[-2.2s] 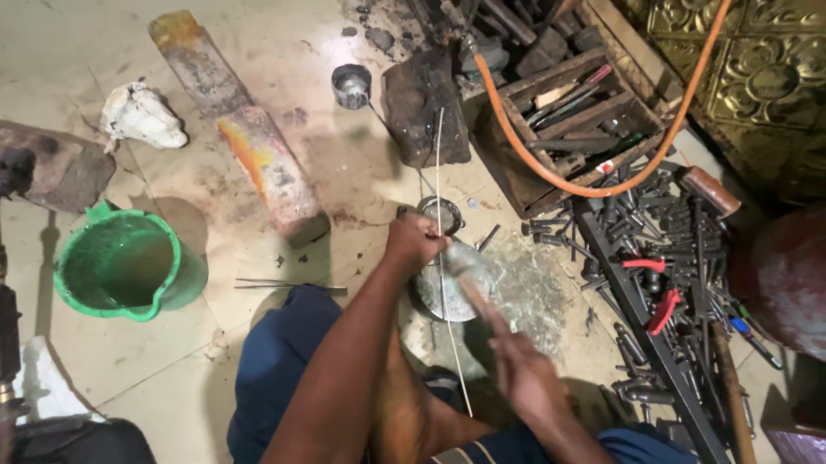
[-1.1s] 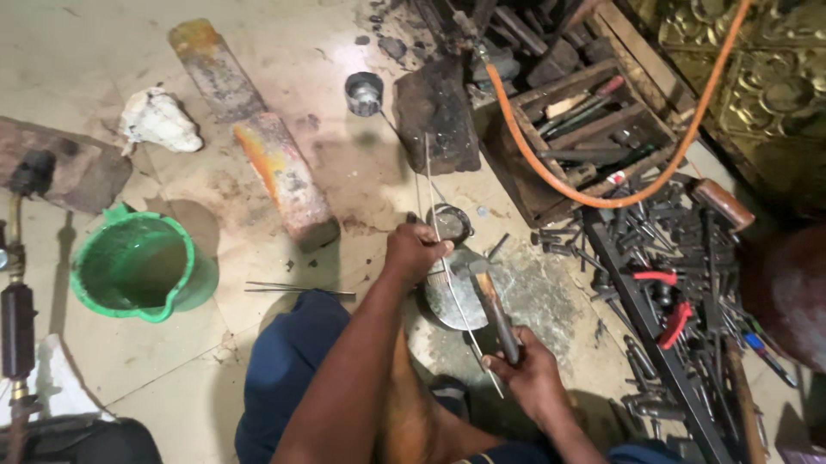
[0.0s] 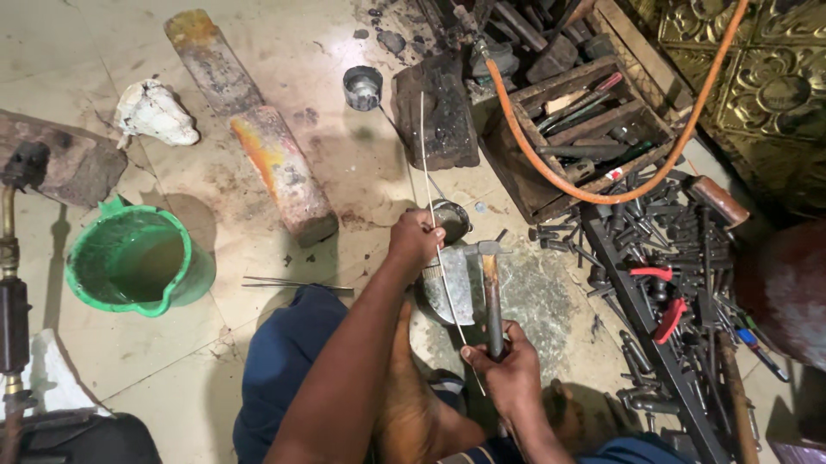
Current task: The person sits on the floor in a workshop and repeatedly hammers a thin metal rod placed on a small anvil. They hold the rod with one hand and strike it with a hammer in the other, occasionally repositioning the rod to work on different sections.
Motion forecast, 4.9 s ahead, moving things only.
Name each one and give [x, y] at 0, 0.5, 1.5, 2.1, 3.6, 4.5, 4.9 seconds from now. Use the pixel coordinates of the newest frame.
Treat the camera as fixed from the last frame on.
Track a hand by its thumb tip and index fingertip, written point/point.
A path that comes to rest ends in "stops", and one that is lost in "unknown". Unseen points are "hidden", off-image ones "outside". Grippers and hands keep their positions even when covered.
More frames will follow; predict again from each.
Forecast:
thin silver metal rod: [438, 245] [437, 248] [447, 257] [444, 262] [436, 259] stops
left hand: [442, 232]/[440, 232] [442, 232]/[439, 234] [455, 245]/[446, 240] [449, 246]/[439, 243] [442, 246]/[433, 243] [437, 242]/[431, 242] [438, 240]/[432, 242]
right hand: [464, 349]/[483, 331] [464, 350]/[482, 332] [469, 358]/[489, 337] [470, 352]/[487, 332] [512, 337]/[518, 301] [478, 350]/[493, 335] [475, 359]/[489, 342]

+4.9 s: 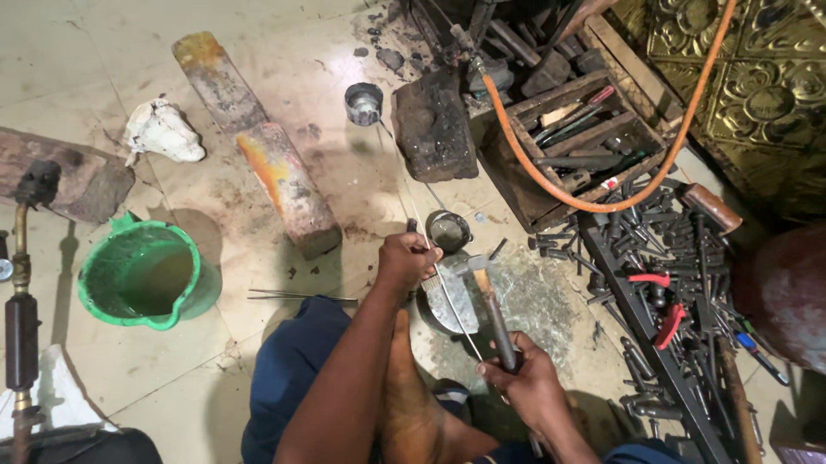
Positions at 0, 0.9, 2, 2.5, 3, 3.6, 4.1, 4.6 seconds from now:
wooden-handled hammer: [499, 330] [504, 308] [554, 319] [506, 323] [540, 324] [504, 327] [491, 308] [491, 308]
left hand: [439, 251]/[433, 252] [437, 246]/[433, 247] [433, 251]/[425, 257] [431, 247]/[422, 257] [428, 250]/[421, 257] [418, 239]/[417, 240] [413, 236]/[418, 233] [438, 243]/[441, 242]
right hand: [478, 368]/[491, 351] [507, 329]/[510, 301] [529, 335]/[533, 302] [514, 347]/[514, 316] [534, 339]/[539, 309] [495, 324]/[494, 330] [440, 296]/[443, 287] [471, 335]/[457, 330]

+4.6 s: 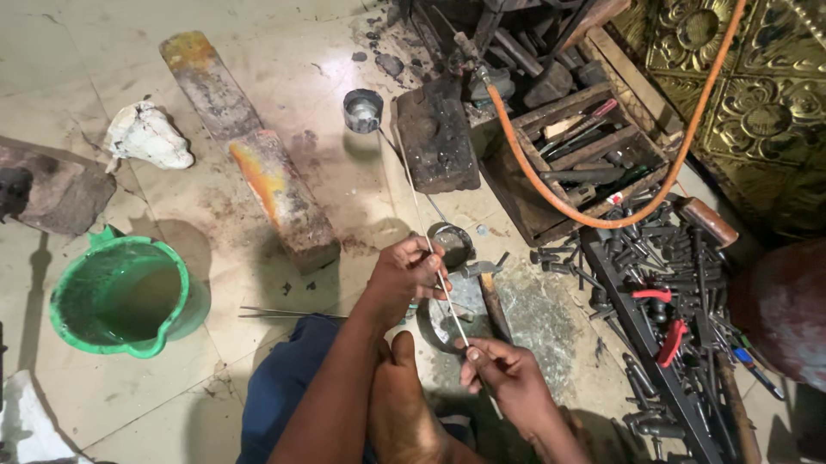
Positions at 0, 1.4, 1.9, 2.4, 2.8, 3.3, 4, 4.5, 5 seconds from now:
thin silver metal rod: [438, 273] [438, 289] [493, 302] [504, 297] [452, 266] [434, 264] [436, 271] stops
left hand: [437, 257]/[440, 256] [439, 262]/[429, 264] [452, 310]/[446, 282] [449, 295]/[448, 289] [450, 266]/[453, 257] [442, 262]/[436, 256] [444, 265]/[437, 270] stops
right hand: [470, 351]/[455, 346] [463, 368]/[457, 359] [501, 372]/[497, 354] [520, 385]/[521, 365] [497, 372]/[490, 345] [481, 342]/[474, 327] [483, 352]/[475, 344] [477, 357]/[467, 341] [477, 361]/[467, 340]

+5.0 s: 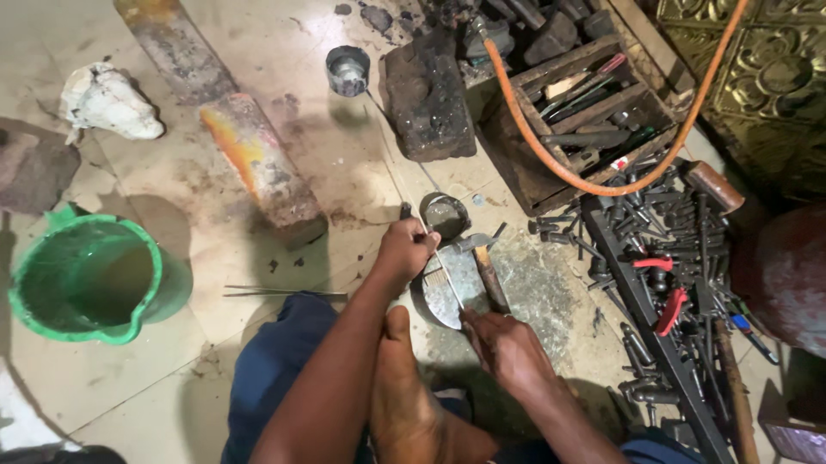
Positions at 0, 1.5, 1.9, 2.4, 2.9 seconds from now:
wooden-handled hammer: [501, 307] [508, 311] [513, 328] [593, 330] [503, 323]
right hand: [473, 332]/[464, 311] [500, 315]/[514, 298] [516, 359]/[526, 317] [539, 353]/[552, 312] [514, 349]/[512, 312]

